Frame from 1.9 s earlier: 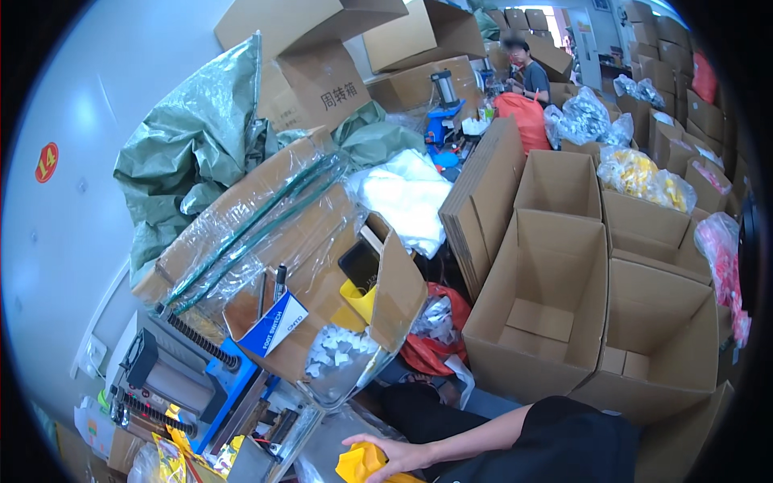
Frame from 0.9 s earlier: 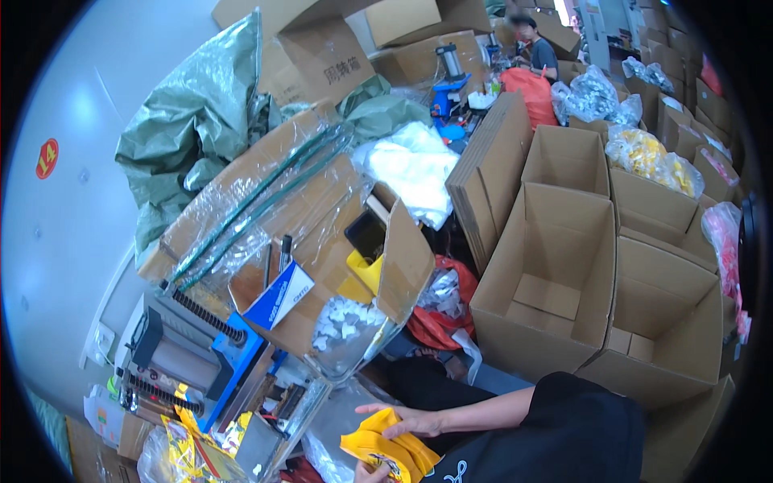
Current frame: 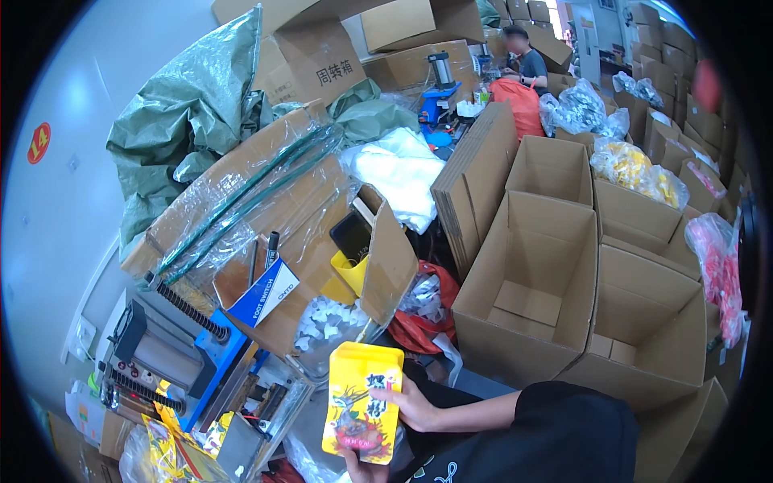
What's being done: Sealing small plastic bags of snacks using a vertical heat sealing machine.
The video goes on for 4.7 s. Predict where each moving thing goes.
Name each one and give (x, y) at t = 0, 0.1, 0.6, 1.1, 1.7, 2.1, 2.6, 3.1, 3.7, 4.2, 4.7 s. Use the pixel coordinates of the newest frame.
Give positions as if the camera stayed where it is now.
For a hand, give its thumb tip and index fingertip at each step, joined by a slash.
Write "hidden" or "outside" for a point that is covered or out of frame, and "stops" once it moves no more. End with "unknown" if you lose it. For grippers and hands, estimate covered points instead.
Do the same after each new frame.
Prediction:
stack of yellow pouches: (364, 402) (359, 408) (347, 423) (373, 444) (366, 440) (325, 421) (334, 440) (280, 467) outside (178, 437) (173, 423)
rubber band: hidden hidden hidden hidden (446, 358) (354, 430) (425, 391) (351, 232) hidden hidden hidden
left hand: (340, 449)/(360, 436) (338, 440)/(352, 435) (328, 453)/(331, 432) (349, 465)/(350, 453) (347, 481)/(340, 457) (335, 448)/(299, 440) (334, 478)/(311, 457) outside outside (202, 431)/(192, 428) (199, 417)/(177, 421)
right hand: (374, 391)/(372, 375) (370, 408)/(367, 382) (364, 445)/(353, 404) (382, 412)/(364, 419) (452, 348)/(454, 354) (364, 437)/(354, 427) (414, 398)/(418, 396) (358, 228)/(352, 229) (335, 393)/(327, 393) (281, 470)/(258, 470) (282, 476)/(257, 471)

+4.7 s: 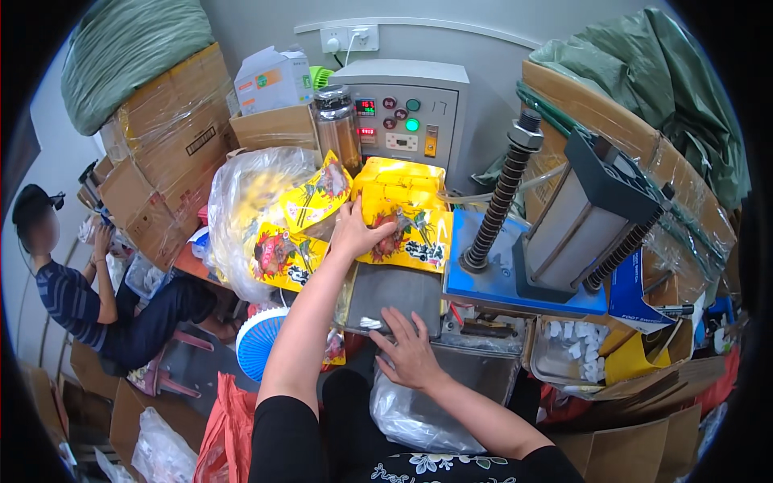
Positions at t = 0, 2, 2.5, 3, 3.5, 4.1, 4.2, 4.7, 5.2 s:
stack of yellow pouches: (405, 229) (445, 293) stops
yellow printed pouch: hidden (418, 303) (469, 361) (482, 387) (490, 367) (495, 359) (495, 359) hidden hidden
yellow printed pouch: hidden hidden hidden hidden hidden (422, 334) (444, 355) (480, 392) (477, 365)
white plastic spout: hidden hidden (547, 350) (488, 356) hidden hidden hidden hidden hidden
white plastic spout: hidden hidden hidden hidden hidden (572, 348) (552, 347) (497, 369) hidden
left hand: (393, 229)/(362, 199) (418, 344)/(414, 310) (441, 363)/(440, 358) (459, 384)/(456, 387) (471, 338)/(472, 340) (404, 346)/(406, 338) (429, 363)/(428, 357) (465, 392)/(459, 395) (461, 337)/(460, 336)
right hand: (381, 359)/(373, 333) (551, 338)/(555, 324) (545, 356)/(548, 347) (494, 367)/(495, 348) (573, 352)/(580, 340) (567, 351)/(570, 338) (551, 355)/(555, 342) (494, 382)/(493, 362) (573, 343)/(581, 330)

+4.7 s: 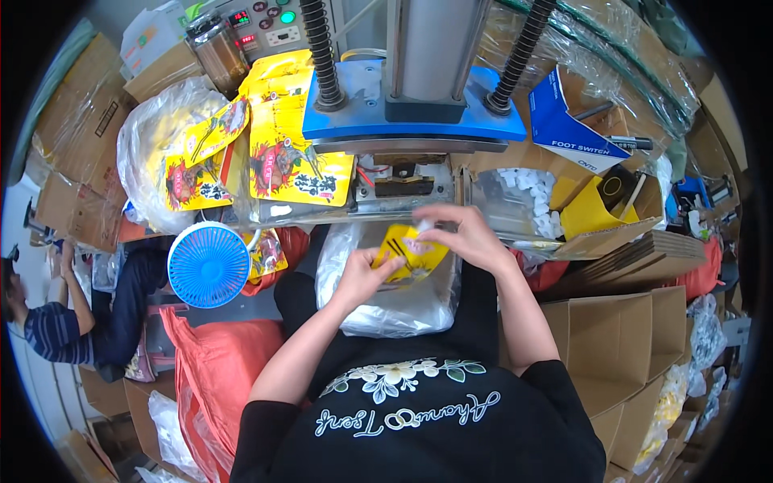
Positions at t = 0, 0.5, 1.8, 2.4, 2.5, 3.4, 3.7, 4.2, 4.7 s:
yellow printed pouch: (408, 254) (404, 227) (396, 239) hidden hidden hidden hidden hidden hidden
yellow printed pouch: hidden hidden (412, 263) (399, 226) (393, 220) (389, 234) stops
yellow printed pouch: hidden hidden hidden hidden hidden (409, 263) (413, 242) (411, 224) (384, 253)
white plastic spout: hidden hidden hidden hidden hidden (418, 232) (435, 223) hidden hidden
left hand: (402, 261)/(399, 266) (383, 202)/(385, 202) (398, 272)/(396, 271) (385, 203)/(389, 208) (368, 196)/(363, 190) (390, 264)/(390, 262) (395, 249)/(394, 249) (395, 204)/(399, 211) (324, 223)/(313, 199)
right hand: (425, 242)/(420, 220) (518, 196)/(525, 182) (427, 248)/(422, 235) (504, 193)/(505, 185) (498, 190)/(500, 180) (418, 236)/(421, 223) (434, 226)/(439, 214) (504, 199)/(508, 191) (513, 206)/(510, 202)

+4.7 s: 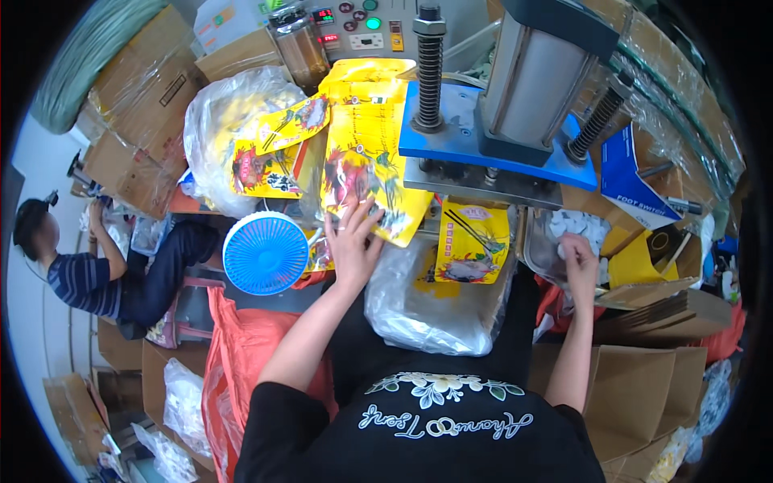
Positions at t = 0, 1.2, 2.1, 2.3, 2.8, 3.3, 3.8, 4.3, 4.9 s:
yellow printed pouch: (377, 193) (464, 248) (229, 113) (270, 140) (283, 134) stops
yellow printed pouch: hidden hidden hidden hidden hidden (380, 196) (451, 262) (466, 256) (440, 276)
white plastic spout: (564, 250) hidden (207, 70) (271, 91) hidden hidden hidden hidden hidden
white plastic spout: hidden hidden hidden hidden hidden (546, 237) (503, 249) (476, 198) hidden
left hand: (385, 232)/(378, 208) (450, 223)/(450, 225) (215, 110)/(211, 107) (247, 132)/(249, 123) (276, 118)/(277, 108) (377, 235)/(384, 214) (439, 272)/(438, 268) (457, 239)/(458, 249) (391, 229)/(380, 193)
right hand: (565, 243)/(563, 239) (552, 238)/(554, 230) (546, 236)/(545, 232) (544, 234)/(544, 230) (545, 235)/(545, 231) (547, 243)/(550, 231) (508, 254)/(514, 244) (520, 247)/(525, 232) (547, 232)/(551, 224)

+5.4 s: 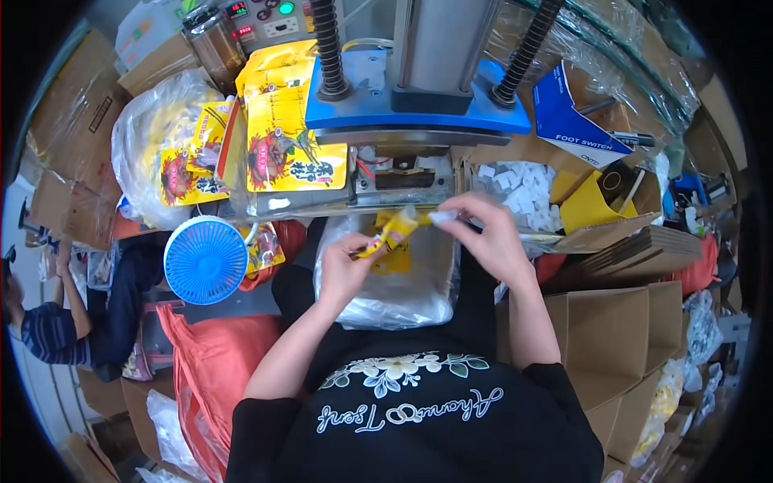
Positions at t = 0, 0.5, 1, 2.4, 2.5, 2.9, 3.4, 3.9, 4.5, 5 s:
yellow printed pouch: (389, 234) (414, 228) (416, 201) hidden hidden hidden hidden hidden hidden hidden
yellow printed pouch: hidden hidden (297, 164) (410, 221) (403, 216) (420, 218) (420, 218) (420, 218) (420, 218) hidden
yellow printed pouch: hidden hidden hidden hidden hidden (318, 179) (413, 251) (406, 222) stops
yellow printed pouch: hidden hidden hidden hidden hidden hidden hidden hidden (353, 210) (419, 247)
white plastic spout: (440, 217) (414, 168) hidden hidden hidden hidden hidden hidden hidden hidden
white plastic spout: hidden hidden hidden hidden hidden (503, 183) (430, 225) hidden hidden hidden
white plastic spout: hidden hidden hidden hidden hidden hidden hidden hidden (490, 191) (438, 218)
left hand: (381, 250)/(378, 246) (406, 209)/(409, 217) (354, 192)/(335, 166) (394, 194)/(397, 198) (376, 191)/(367, 180) (317, 215)/(319, 207) (397, 252)/(397, 254) (393, 193)/(396, 199) (339, 227)/(337, 221) (397, 254)/(396, 251)
right hand: (449, 225)/(448, 211) (485, 200)/(490, 181) (501, 207)/(503, 193) (494, 187)/(495, 173) (489, 188)/(490, 172) (500, 189)/(504, 178) (435, 231)/(430, 213) (500, 200)/(502, 190) (491, 197)/(488, 189) (443, 226)/(438, 216)

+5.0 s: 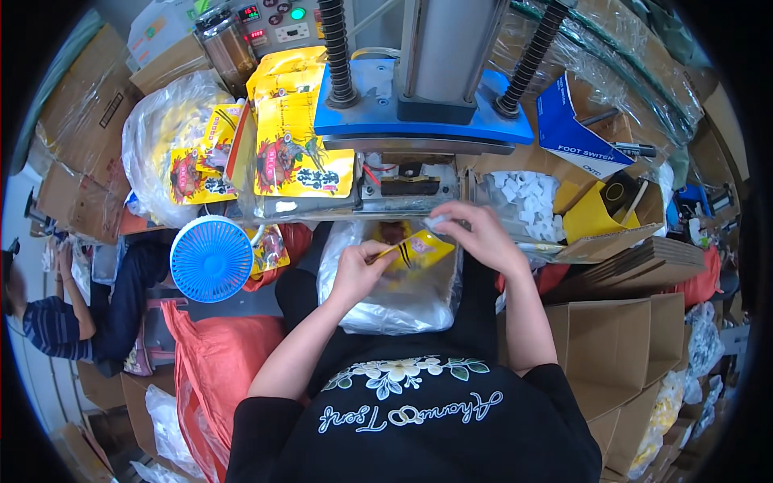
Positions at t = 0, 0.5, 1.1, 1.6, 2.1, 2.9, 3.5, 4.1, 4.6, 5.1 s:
yellow printed pouch: (417, 251) (414, 237) (415, 210) (415, 210) hidden hidden hidden hidden hidden hidden
yellow printed pouch: hidden hidden (306, 174) (394, 247) (412, 225) (410, 219) (410, 219) (410, 219) (410, 219) hidden
yellow printed pouch: hidden hidden hidden hidden hidden (355, 221) (431, 243) (418, 224) (416, 218) (416, 218)
yellow printed pouch: hidden hidden hidden hidden hidden hidden hidden hidden (310, 187) (393, 235)
white plastic spout: (435, 222) (434, 182) (419, 194) (407, 203) hidden hidden hidden hidden hidden hidden
white plastic spout: hidden hidden (507, 197) (428, 226) (411, 168) hidden hidden hidden hidden hidden
left hand: (395, 258)/(394, 256) (408, 224)/(411, 232) (331, 209)/(315, 178) (381, 257)/(379, 253) (400, 207)/(406, 214) (353, 240)/(349, 235) (417, 249)/(416, 251) (406, 204)/(411, 210) (323, 223)/(315, 194) (379, 245)/(381, 241)
right hand: (440, 231)/(435, 221) (467, 198)/(469, 177) (504, 197)/(508, 191) (427, 230)/(435, 218) (493, 187)/(498, 174) (459, 210)/(461, 197) (453, 211)/(446, 204) (533, 205)/(540, 196) (509, 200)/(514, 197) (492, 199)/(493, 188)

